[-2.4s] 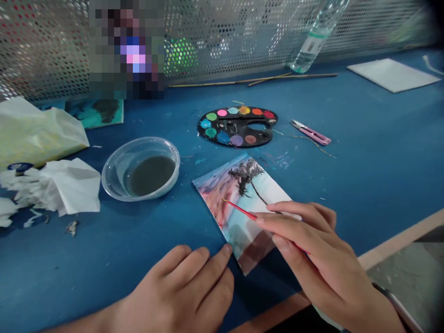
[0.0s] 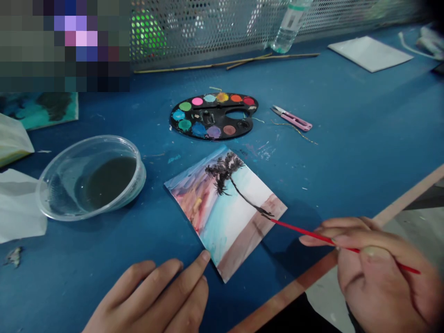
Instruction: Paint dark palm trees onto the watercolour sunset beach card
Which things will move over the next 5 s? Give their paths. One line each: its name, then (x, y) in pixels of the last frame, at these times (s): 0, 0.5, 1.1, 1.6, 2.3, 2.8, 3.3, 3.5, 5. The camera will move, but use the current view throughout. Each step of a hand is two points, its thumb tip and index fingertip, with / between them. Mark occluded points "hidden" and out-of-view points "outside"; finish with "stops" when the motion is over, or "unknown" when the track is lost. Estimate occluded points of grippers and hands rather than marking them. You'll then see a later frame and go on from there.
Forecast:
red paintbrush: hidden hidden (277, 82) (242, 81) (320, 244) (319, 246) (320, 248) (318, 253) hidden

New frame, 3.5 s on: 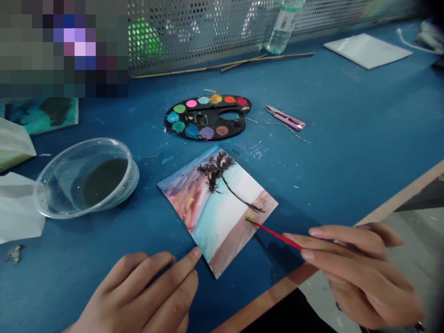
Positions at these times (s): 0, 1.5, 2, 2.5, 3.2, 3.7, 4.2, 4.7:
red paintbrush: (307, 251) hidden (318, 202) (303, 115) (86, 165) (235, 65) (257, 81) (246, 80)
left hand: (179, 290)/(199, 281) (179, 286)/(197, 273) (170, 247)/(174, 231) (179, 291)/(188, 269) (178, 289)/(186, 267) (176, 289)/(187, 268) (169, 284)/(187, 263) (172, 274)/(186, 260)

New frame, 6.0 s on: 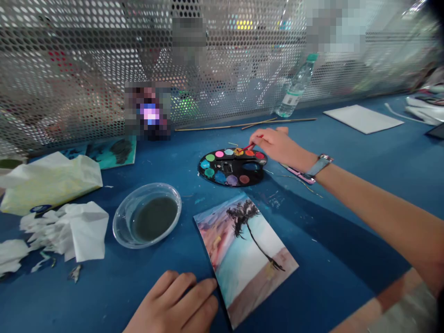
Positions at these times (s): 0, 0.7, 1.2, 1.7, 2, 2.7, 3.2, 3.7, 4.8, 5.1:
red paintbrush: (252, 145) (256, 216) (238, 260) (243, 251) (244, 276) (284, 154) (272, 183) (241, 254) (255, 250) (272, 183)
left hand: (216, 314)/(216, 302) outside/(230, 306) outside/(229, 307) outside/(229, 309) outside/(228, 307) (220, 331)/(228, 305) outside/(231, 307) outside/(227, 310) outside/(228, 307) outside/(231, 306)
right hand: (255, 134)/(252, 145) (271, 208)/(256, 212) (253, 258)/(239, 264) (260, 264)/(243, 269) (262, 275)/(244, 277) (290, 153)/(280, 159) (281, 183)/(268, 188) (253, 270)/(242, 270) (271, 278)/(253, 276) (280, 181)/(268, 186)

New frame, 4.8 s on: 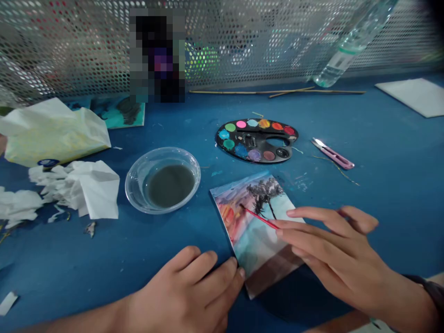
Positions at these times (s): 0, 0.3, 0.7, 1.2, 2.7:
red paintbrush: (281, 230) (318, 159) (285, 149) (308, 150) (270, 232)
right hand: (301, 261)/(277, 256) (332, 157)/(309, 162) (289, 136)/(277, 152) (306, 149)/(291, 161) (285, 238)/(264, 238)

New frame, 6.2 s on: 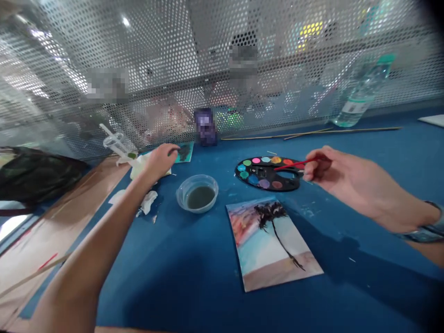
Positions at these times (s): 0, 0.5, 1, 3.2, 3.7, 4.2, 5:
red paintbrush: (298, 165) (265, 204) (266, 185) (234, 181) (319, 153) (300, 154) (201, 177)
crumpled white tissue wad: (147, 202) (147, 202) (144, 197) (191, 225) (158, 219) (139, 215) (139, 215)
left hand: (184, 152)/(180, 149) (243, 219)/(238, 198) (151, 206)/(149, 199) (185, 221)/(179, 236) unknown
right hand: (318, 147)/(307, 161) (284, 193)/(271, 202) (268, 168)/(269, 185) (246, 155)/(247, 171) (314, 154)/(307, 161) (293, 148)/(298, 158) (195, 178)/(200, 188)

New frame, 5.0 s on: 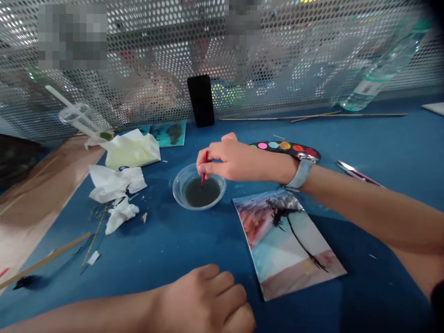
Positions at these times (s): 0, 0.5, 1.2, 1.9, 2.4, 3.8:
red paintbrush: (205, 166) (231, 149) (236, 153) (205, 177) (224, 150) (346, 159)
left hand: (248, 313)/(233, 320) (251, 317)/(237, 318) (249, 314)/(235, 316) (253, 319)/(236, 317) (255, 321)/(237, 319) unknown
right hand: (198, 168)/(204, 180) (227, 141)/(228, 153) (240, 146)/(235, 155) (200, 174)/(208, 186) (220, 149)/(225, 163) (345, 155)/(333, 166)

